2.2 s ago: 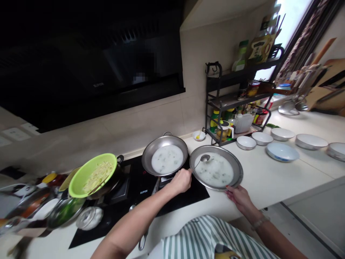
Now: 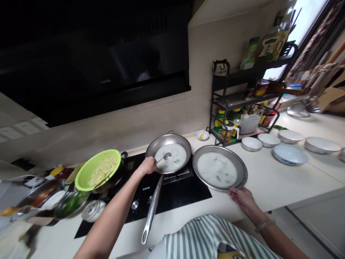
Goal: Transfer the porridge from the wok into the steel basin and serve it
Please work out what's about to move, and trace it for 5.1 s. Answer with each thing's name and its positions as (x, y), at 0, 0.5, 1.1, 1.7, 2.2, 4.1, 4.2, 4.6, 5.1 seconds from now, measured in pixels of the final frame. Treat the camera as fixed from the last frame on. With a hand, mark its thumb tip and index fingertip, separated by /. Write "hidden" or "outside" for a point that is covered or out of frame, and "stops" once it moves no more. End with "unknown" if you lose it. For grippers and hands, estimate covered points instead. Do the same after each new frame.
small steel ladle: (164, 158) (171, 159) (170, 156) (171, 156) (182, 151) (168, 160) (170, 159) stops
left hand: (156, 167)/(158, 168) (163, 165)/(164, 165) (161, 163)/(164, 160) (162, 163)/(166, 160) (171, 159)/(175, 155) (162, 166)/(161, 165) (161, 166)/(163, 164) stops

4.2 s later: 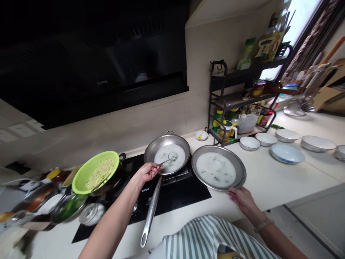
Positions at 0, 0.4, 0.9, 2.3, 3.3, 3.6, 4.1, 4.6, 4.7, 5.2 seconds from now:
small steel ladle: (169, 160) (168, 157) (168, 158) (201, 162) (157, 155) (162, 158) (168, 155) (171, 157) (173, 157) (193, 156)
left hand: (160, 167)/(161, 164) (159, 167)/(162, 162) (159, 167)/(161, 163) (192, 172)/(195, 172) (157, 166)/(155, 162) (158, 164)/(158, 162) (160, 163)/(162, 159) (163, 166)/(166, 161) (163, 165)/(167, 161) (183, 165)/(186, 163)

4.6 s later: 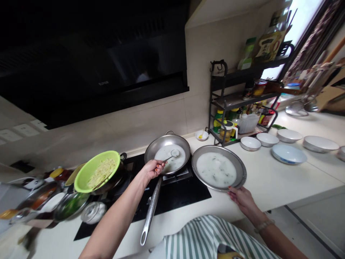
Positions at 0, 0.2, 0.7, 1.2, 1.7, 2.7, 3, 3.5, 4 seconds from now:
small steel ladle: (171, 157) (173, 157) (193, 155) (207, 151) (181, 146) (169, 154) (172, 155) (180, 154) (200, 160)
left hand: (163, 165)/(166, 161) (164, 165)/(167, 161) (183, 165)/(185, 162) (195, 171)/(200, 167) (176, 160)/(178, 158) (162, 163)/(164, 159) (163, 164)/(166, 160) (169, 165)/(173, 160) (189, 170)/(193, 172)

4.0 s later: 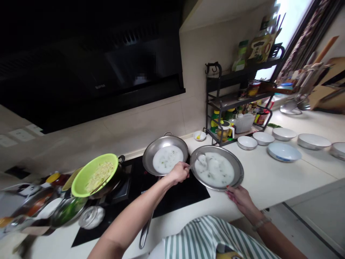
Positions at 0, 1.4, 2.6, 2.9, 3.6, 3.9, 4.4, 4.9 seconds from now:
small steel ladle: (198, 160) (163, 161) (204, 160) (211, 159) (165, 157) (169, 156) (170, 155) (191, 159)
left hand: (187, 171)/(191, 172) (158, 169)/(158, 166) (198, 175)/(200, 177) (200, 184)/(204, 179) (165, 161)/(166, 160) (163, 162)/(164, 160) (162, 164)/(164, 160) (179, 170)/(182, 167)

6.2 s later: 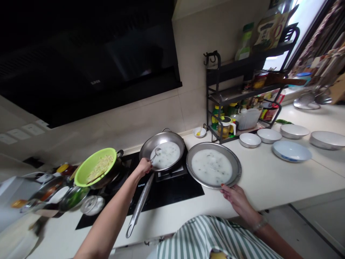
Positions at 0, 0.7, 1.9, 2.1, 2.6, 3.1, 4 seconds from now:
small steel ladle: (156, 155) (163, 155) (192, 160) (198, 156) (177, 146) (159, 158) (165, 155)
left hand: (157, 163)/(155, 162) (156, 163)/(157, 160) (182, 171)/(184, 170) (186, 171)/(189, 174) (171, 162)/(173, 163) (156, 162)/(155, 162) (157, 164)/(159, 160)

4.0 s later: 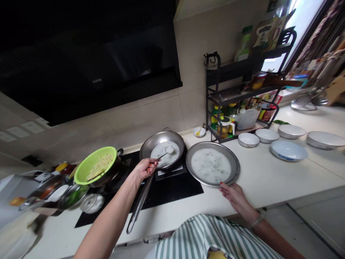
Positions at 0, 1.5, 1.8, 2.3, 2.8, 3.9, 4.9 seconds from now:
small steel ladle: (165, 153) (160, 149) (149, 157) (167, 157) (168, 155) (169, 153) (157, 155)
left hand: (157, 163)/(160, 158) (157, 160)/(156, 160) (147, 168)/(146, 166) (157, 166)/(158, 163) (159, 164)/(161, 161) (159, 163)/(162, 159) unknown

